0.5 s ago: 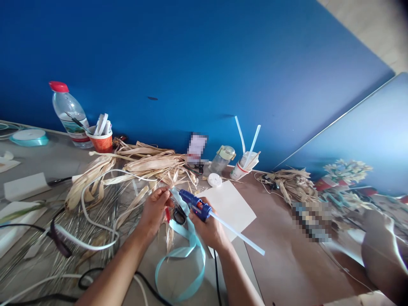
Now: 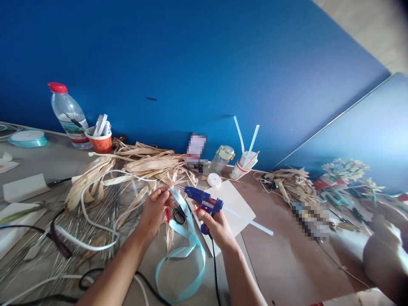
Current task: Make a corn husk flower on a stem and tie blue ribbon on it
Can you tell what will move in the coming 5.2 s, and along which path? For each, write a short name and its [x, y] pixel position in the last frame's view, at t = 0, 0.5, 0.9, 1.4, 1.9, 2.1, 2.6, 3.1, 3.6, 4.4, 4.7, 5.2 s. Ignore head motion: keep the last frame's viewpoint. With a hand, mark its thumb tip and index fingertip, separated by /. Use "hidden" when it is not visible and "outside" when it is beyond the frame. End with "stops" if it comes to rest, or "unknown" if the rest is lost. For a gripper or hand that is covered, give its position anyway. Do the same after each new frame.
blue hot glue gun: [205, 202] [227, 209] [224, 210] [223, 209] [220, 211] stops
light blue ribbon length: [190, 245] [190, 245] [189, 246] [190, 245] [189, 243] [191, 243] [191, 245] [193, 247] [194, 248] [188, 250] [185, 251] [185, 252]
corn husk flower on stem: [171, 183] [170, 182] [170, 181] [171, 181] [172, 182] [174, 182] [177, 185] [179, 185] [182, 187] [178, 185] [179, 185] [188, 188]
right hand: [200, 209]/[196, 208] [228, 204]/[225, 213] [227, 209]/[223, 211] [225, 206]/[217, 210] [225, 201]/[220, 203] [189, 199]/[184, 195] [183, 198]/[179, 195] [184, 194]/[180, 196] [186, 195]/[185, 201] [180, 195]/[176, 198] [179, 195]/[176, 199] [182, 193]/[182, 200]

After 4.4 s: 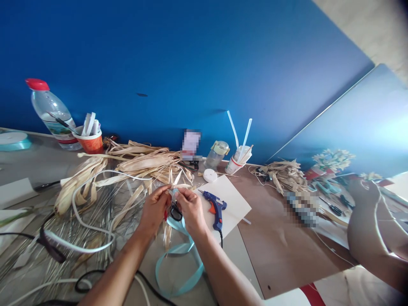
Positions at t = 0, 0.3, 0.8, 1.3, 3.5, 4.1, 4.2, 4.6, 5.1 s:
light blue ribbon length: [185, 246] [182, 247] [182, 247] [183, 247] [183, 243] [182, 243] [181, 242] [180, 239] [182, 238]
corn husk flower on stem: [173, 183] [174, 182] [183, 185] [187, 183] [172, 185] stops
left hand: [171, 191]/[172, 186] [169, 194]/[174, 186] [173, 197]/[178, 189] [177, 197]/[180, 186] [175, 192]/[173, 193] [177, 195]/[173, 199] [177, 196]/[173, 200] [174, 196]/[173, 195] [175, 196]/[173, 195]
right hand: [175, 192]/[171, 195] [174, 192]/[172, 197] [178, 190]/[177, 197] [184, 187]/[185, 196] [178, 195]/[172, 199] [177, 200]/[171, 203] [177, 200]/[171, 203] stops

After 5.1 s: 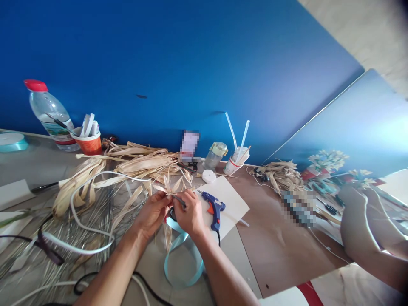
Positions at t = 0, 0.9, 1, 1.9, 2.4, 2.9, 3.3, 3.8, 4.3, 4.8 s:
blue hot glue gun: [214, 206] [214, 206] [214, 206] [219, 203] [225, 204] [201, 204] [187, 203] [183, 204] [180, 205] [179, 206]
corn husk flower on stem: [170, 187] [169, 186] [167, 185] [164, 184] [163, 184] stops
left hand: [175, 197]/[172, 195] [172, 193]/[166, 193] [171, 192]/[165, 193] [168, 191]/[162, 192] [166, 190]/[162, 191] [164, 189]/[160, 190] [164, 188]/[159, 190] [165, 188]/[161, 189] stops
right hand: [177, 199]/[172, 201] [184, 196]/[179, 194] [194, 199]/[190, 193] [218, 211]/[218, 216] [229, 203]/[218, 206] [193, 212]/[192, 207] [182, 212]/[182, 205] [180, 212]/[180, 208] [179, 212]/[180, 211] [179, 213]/[180, 212]

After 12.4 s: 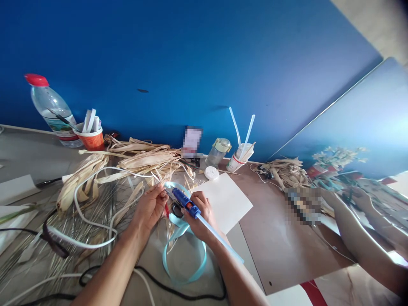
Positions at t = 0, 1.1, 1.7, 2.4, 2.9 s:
blue hot glue gun: [187, 202] [218, 197] [220, 197] [218, 200] [218, 200]
corn husk flower on stem: [162, 178] [163, 178] [163, 178] [167, 178] [173, 181]
left hand: [165, 184]/[162, 184] [166, 185]/[163, 185] [166, 186]/[164, 185] [170, 186]/[167, 187] [177, 188]/[174, 187]
right hand: [185, 209]/[186, 209] [222, 209]/[224, 188] [223, 198]/[221, 199] [187, 194]/[184, 184] [175, 191]/[172, 194]

